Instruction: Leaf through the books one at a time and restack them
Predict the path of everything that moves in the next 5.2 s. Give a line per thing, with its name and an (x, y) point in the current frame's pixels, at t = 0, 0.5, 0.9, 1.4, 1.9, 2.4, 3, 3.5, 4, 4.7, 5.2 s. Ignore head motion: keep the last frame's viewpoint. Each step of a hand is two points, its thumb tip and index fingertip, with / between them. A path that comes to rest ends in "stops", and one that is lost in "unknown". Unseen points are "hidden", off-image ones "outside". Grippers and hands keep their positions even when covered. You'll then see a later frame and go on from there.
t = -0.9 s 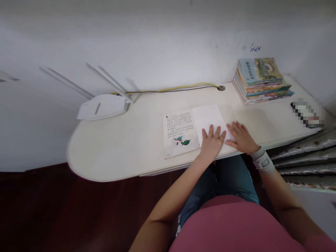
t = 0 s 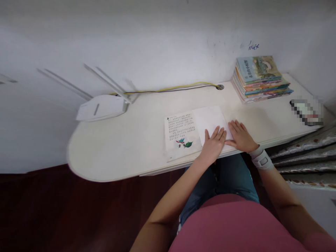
yellow picture book: (195, 131) (199, 128) (200, 128) (202, 129) (203, 129) (206, 127) (208, 127) (208, 128) (205, 123) (223, 126) (224, 125)
clear plastic book cover: hidden hidden hidden hidden hidden (196, 133) (196, 133) (182, 132) (176, 131) (189, 136) (187, 134)
left hand: (223, 141)/(227, 133) (217, 140)/(216, 126) (175, 137)/(168, 131) (177, 137)/(170, 130) (182, 138)/(175, 130) (185, 139)/(176, 130) (186, 140)/(178, 130) (174, 140)/(160, 135) (169, 118)/(170, 125) (159, 143)/(158, 139) (216, 139)/(209, 129)
right hand: (224, 143)/(228, 124) (224, 141)/(227, 126) (222, 142)/(216, 134) (214, 152)/(216, 136) (216, 150)/(218, 135) (202, 154)/(205, 135) (206, 154)/(208, 135) (207, 148)/(209, 134) (208, 141)/(206, 127) (235, 128)/(234, 116) (246, 123)/(239, 119)

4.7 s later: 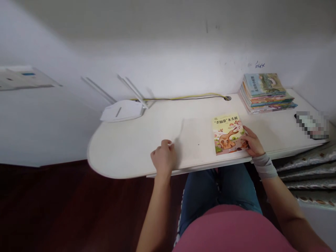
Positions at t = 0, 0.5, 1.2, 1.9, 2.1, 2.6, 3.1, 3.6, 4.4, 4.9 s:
yellow picture book: (229, 134) (230, 133) (223, 132) (223, 132) (221, 132) (219, 134) (222, 134) (223, 136) (222, 136) (219, 135)
clear plastic book cover: (196, 141) (195, 140) (195, 140) (190, 135) stops
left hand: (169, 146)/(169, 142) (222, 146)/(215, 136) (225, 148)/(215, 136) (194, 142)/(188, 132) (194, 142)/(187, 132) (202, 149)/(196, 139) (206, 149)/(194, 137) (208, 148)/(194, 136) (207, 151)/(201, 138) (206, 151)/(203, 141)
right hand: (240, 137)/(240, 125) (251, 132)/(244, 128) (229, 128)/(219, 118) (203, 140)/(199, 132) (202, 140)/(196, 133) (200, 137)/(193, 129) (208, 124)/(207, 113) (206, 125)/(207, 122) (204, 125)/(206, 121) (208, 154)/(205, 137)

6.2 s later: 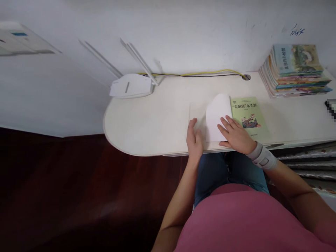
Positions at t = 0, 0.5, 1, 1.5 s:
left hand: (198, 130)/(194, 119) (192, 135)/(195, 130) (193, 137)/(197, 131) (192, 137)/(200, 131)
right hand: (219, 143)/(217, 126) (224, 144)/(219, 134) (214, 109)/(216, 96) (218, 114)/(218, 105)

